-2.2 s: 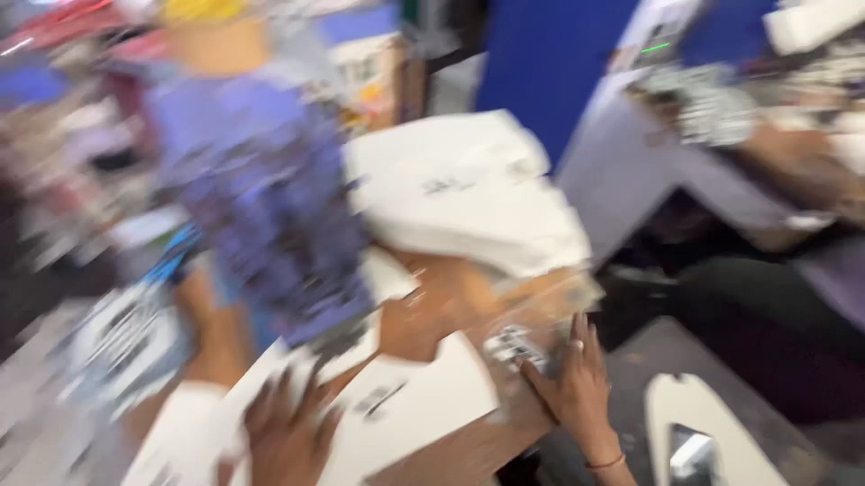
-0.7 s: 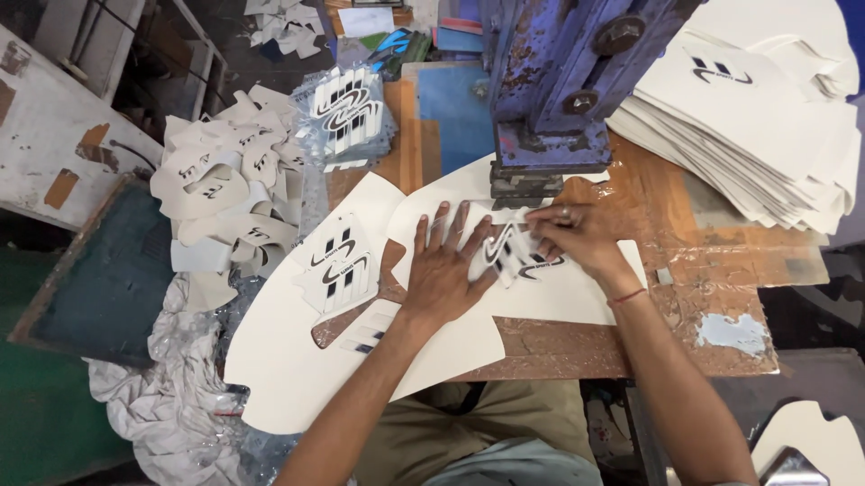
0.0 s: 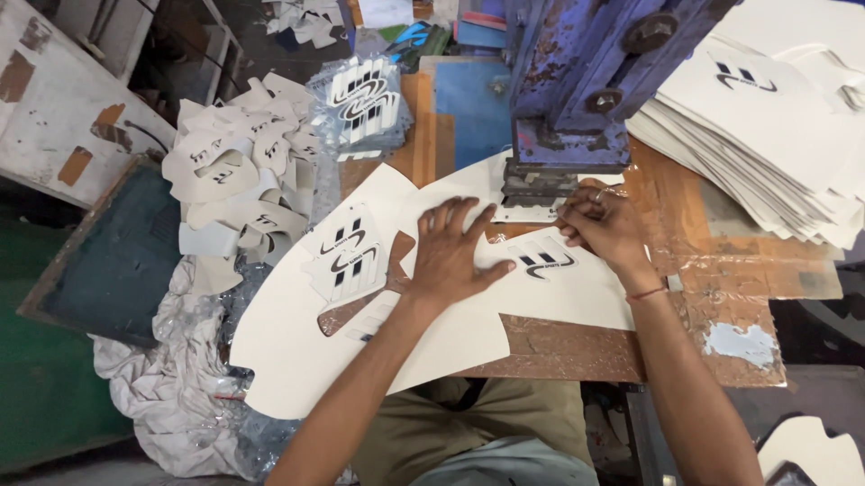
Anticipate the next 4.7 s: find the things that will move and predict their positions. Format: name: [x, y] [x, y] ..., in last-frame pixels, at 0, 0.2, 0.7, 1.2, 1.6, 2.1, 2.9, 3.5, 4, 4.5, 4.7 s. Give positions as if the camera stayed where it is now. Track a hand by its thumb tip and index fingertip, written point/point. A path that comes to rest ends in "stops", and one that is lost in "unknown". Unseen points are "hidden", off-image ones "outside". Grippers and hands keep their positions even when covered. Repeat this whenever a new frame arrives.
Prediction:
cream shoe upper with black logo: [331, 331] [331, 331] [331, 331] [331, 331] [353, 317] [423, 365] [426, 321] [435, 344] [215, 198] hidden hidden
cream shoe upper with black logo: [507, 257] [509, 253] [522, 245] [547, 241] [529, 245] [529, 245] [529, 245] [529, 245] [529, 245] [521, 271] [449, 292]
cream shoe upper with black logo: [757, 101] [757, 101] [757, 101] [757, 101] [757, 101] [757, 101] [757, 101] [757, 101] [757, 101] [757, 101] outside
clear logo transfer sheet: [346, 257] [346, 257] [346, 257] [346, 257] [369, 247] [437, 335] [379, 431] [621, 316] [677, 322] [741, 329] [741, 329]
left hand: [513, 265]/[489, 206] [512, 260]/[494, 205] [513, 261]/[497, 204] [515, 261]/[498, 205] [386, 214]/[350, 177] [406, 321]/[385, 274] [390, 415]/[393, 413] [429, 331]/[403, 257] [263, 248]/[257, 229] [495, 181]/[484, 167] [407, 228]/[393, 210]
right hand: [565, 210]/[566, 203] [568, 211]/[568, 196] [571, 209]/[569, 194] [573, 211]/[570, 195] [591, 250]/[598, 223] [552, 373]/[572, 355] [479, 252]/[469, 220] [655, 332]/[649, 319] [679, 308]/[684, 298] [718, 135]/[759, 107] [703, 128]/[733, 108]

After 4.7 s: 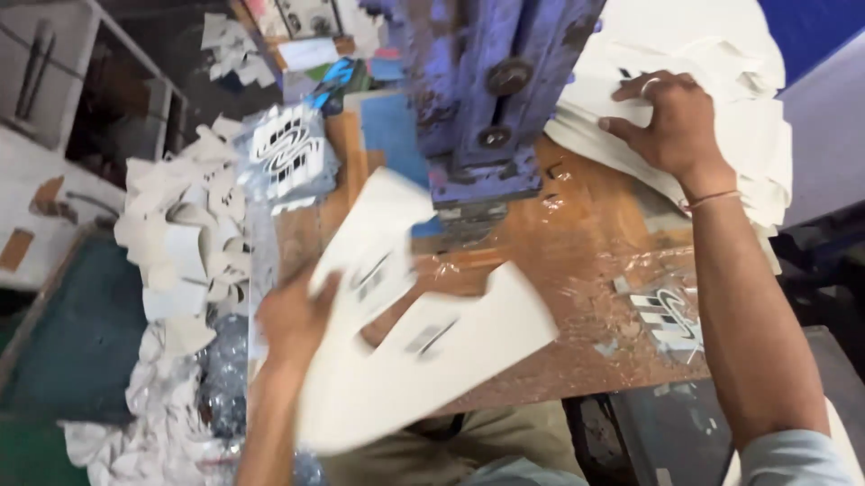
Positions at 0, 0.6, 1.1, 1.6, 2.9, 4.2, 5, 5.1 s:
cream shoe upper with black logo: [385, 337] [293, 386] [276, 386] [276, 386] [276, 386] [276, 386] [297, 371] [296, 367]
cream shoe upper with black logo: [662, 88] [553, 283] [493, 311] [476, 275] [406, 292] [408, 275] [379, 299] [379, 299]
clear logo transfer sheet: [669, 321] [669, 321] [669, 321] [669, 321] [466, 224] [458, 228] [447, 234] [447, 234]
left hand: [344, 275]/[329, 259] [351, 288]/[356, 244] [453, 311]/[402, 244] [447, 253]/[389, 204] [457, 290]/[423, 235] [451, 274]/[423, 226] [322, 278]/[273, 234] [284, 299]/[243, 284]
right hand: [604, 124]/[626, 101] [567, 367]/[542, 345] [529, 298]/[544, 247] [522, 222]/[535, 211] [505, 208]/[500, 197] [493, 225]/[498, 202] [529, 270]/[532, 252] [541, 289]/[542, 276]

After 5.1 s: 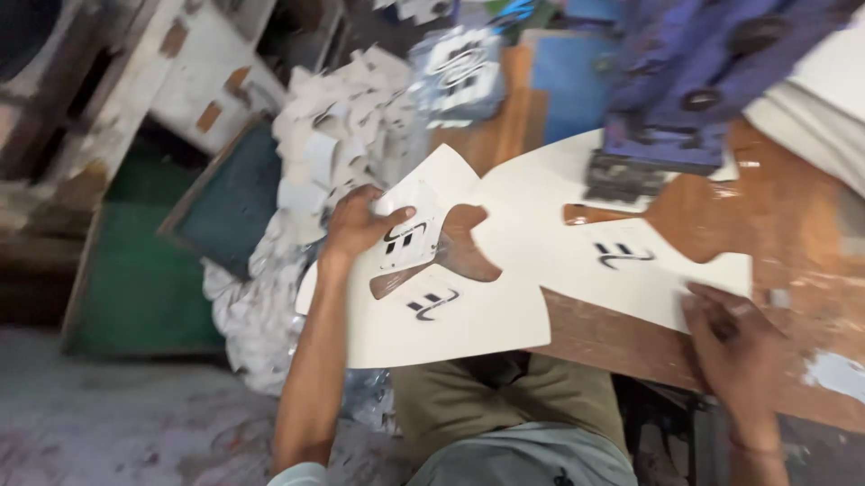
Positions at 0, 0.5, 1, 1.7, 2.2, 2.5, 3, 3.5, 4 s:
cream shoe upper with black logo: [406, 277] [471, 285] [469, 290] [293, 151] [330, 102] stops
cream shoe upper with black logo: [574, 240] [574, 240] [574, 240] [574, 240] [574, 240] [574, 240] [588, 247] [456, 286] [424, 289]
cream shoe upper with black logo: outside outside outside outside outside outside outside outside [754, 283]
clear logo transfer sheet: [408, 236] [484, 239] [596, 404] hidden hidden hidden hidden hidden hidden
clear logo transfer sheet: hidden hidden hidden [457, 73] [459, 69] [583, 240] [851, 358] stops
left hand: [416, 213]/[384, 187] [478, 210]/[463, 173] [482, 201]/[492, 195] [298, 222]/[302, 216] [452, 94]/[450, 87] [538, 276]/[553, 259] [580, 164]/[556, 145] [420, 220]/[401, 208] [503, 229]/[505, 181]
right hand: [687, 298]/[693, 284] [502, 218]/[506, 201] [667, 416]/[654, 402] [651, 370]/[654, 349] [664, 325]/[673, 314] [662, 308]/[649, 289] outside outside [720, 384]/[693, 341]

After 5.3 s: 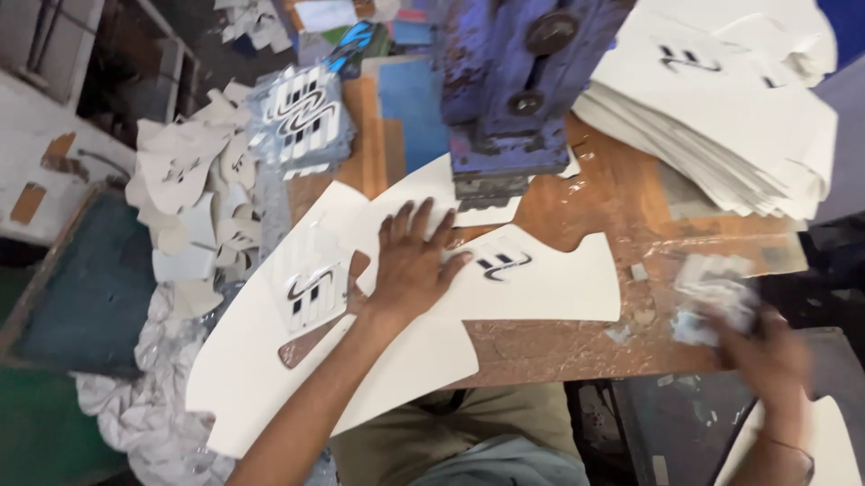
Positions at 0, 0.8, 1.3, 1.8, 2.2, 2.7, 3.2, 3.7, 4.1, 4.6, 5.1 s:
cream shoe upper with black logo: [297, 358] [297, 358] [297, 358] [297, 358] [297, 358] [366, 341] [383, 328] [388, 335] [138, 259] [155, 182] hidden
cream shoe upper with black logo: [466, 257] [457, 259] [446, 257] [457, 259] [444, 267] stops
clear logo transfer sheet: [311, 281] [311, 281] [311, 281] [311, 281] [311, 281] [311, 281] [422, 371] hidden hidden hidden hidden
clear logo transfer sheet: [714, 290] [489, 208] [481, 211] [482, 214] [474, 215] stops
clear logo transfer sheet: hidden hidden hidden hidden hidden hidden hidden [278, 131] [278, 131] [293, 122] [283, 133]
left hand: [467, 254]/[448, 211] [469, 262]/[441, 206] [468, 262]/[446, 211] [469, 265]/[447, 213] [419, 244]/[393, 202] [347, 279]/[324, 267] [374, 239]/[394, 235] [300, 346]/[260, 307] [114, 346]/[123, 337] [299, 117]/[271, 84] [284, 126]/[279, 97]
right hand: [712, 311]/[727, 302] [515, 199]/[523, 186] [519, 207]/[522, 188] [519, 208]/[522, 190] [530, 225]/[531, 205] [438, 313]/[438, 256] [457, 396]/[458, 387] outside [597, 349]/[597, 329] [568, 319]/[576, 307] [559, 316]/[567, 303]

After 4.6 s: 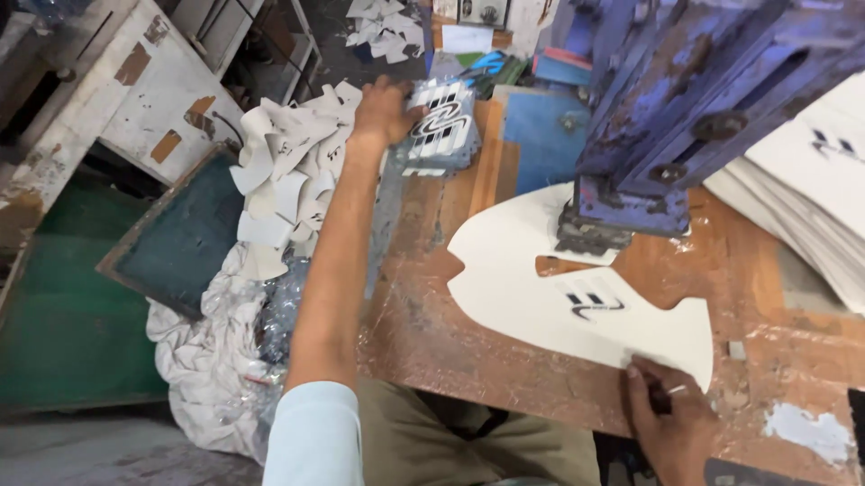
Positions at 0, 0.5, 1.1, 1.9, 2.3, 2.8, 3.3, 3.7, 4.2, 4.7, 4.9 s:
cream shoe upper with black logo: [561, 283] [561, 283] [538, 288] [392, 325] [370, 327] stops
cream shoe upper with black logo: [818, 142] [818, 142] [818, 142] outside [579, 335] [571, 282] [569, 290] [554, 287] [552, 283] stops
clear logo transfer sheet: [438, 119] [453, 126] [755, 375] [755, 375] [755, 375] [755, 375] [747, 388] [652, 332] [576, 243] stops
left hand: [424, 115]/[409, 82] [425, 120]/[431, 95] [531, 207]/[508, 189] [428, 296]/[409, 247] [537, 299]/[516, 245] [542, 253]/[527, 186] [541, 260]/[535, 221] [534, 284]/[538, 248] [542, 283]/[529, 226] [543, 281]/[539, 234] [544, 283]/[538, 234]
right hand: [635, 371]/[646, 363] [628, 366]/[638, 355] [776, 354]/[806, 333] [845, 338]/[840, 304] [593, 452]/[582, 403] [618, 262]/[650, 230] [740, 383]/[783, 374] [682, 366]/[676, 342] [606, 239]/[614, 227] [609, 250]/[615, 234] [607, 250]/[614, 234]

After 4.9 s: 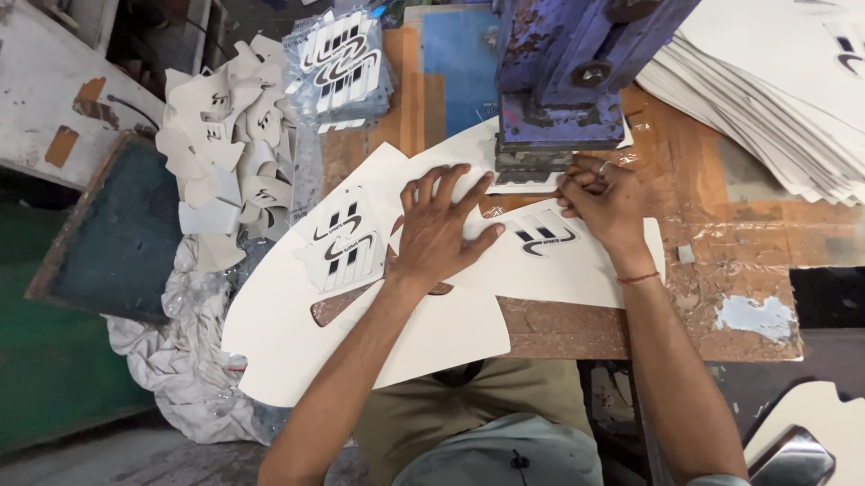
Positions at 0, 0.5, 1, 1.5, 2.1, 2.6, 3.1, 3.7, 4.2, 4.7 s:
cream shoe upper with black logo: [324, 313] [324, 313] [347, 306] [377, 315] [365, 326] [381, 337] [126, 241] [233, 105] hidden hidden
cream shoe upper with black logo: [503, 229] [504, 230] [503, 229] [503, 229] [503, 229] [503, 229] [503, 229] [509, 237] [359, 317] [331, 305]
cream shoe upper with black logo: [804, 47] [804, 47] [804, 47] [804, 47] [804, 47] [804, 47] [804, 47] [804, 47] [850, 12] [552, 296]
clear logo transfer sheet: [343, 240] [343, 240] [343, 240] [343, 240] [324, 478] [638, 293] [808, 299] stops
left hand: [502, 230]/[487, 178] [501, 231]/[490, 180] [423, 211]/[408, 161] [328, 259]/[308, 246] [370, 438]/[361, 439] [415, 335]/[379, 275] [132, 299]/[135, 290] [493, 152]/[471, 136] [320, 265]/[275, 239] [480, 247]/[488, 207]
right hand: [564, 180]/[569, 161] [564, 179]/[568, 162] [586, 223]/[591, 195] [429, 263]/[415, 236] [389, 255]/[364, 222] [664, 315]/[659, 316] [733, 214]/[743, 192] [752, 199]/[774, 193] [840, 34]/[827, 44] [515, 380]/[509, 360]

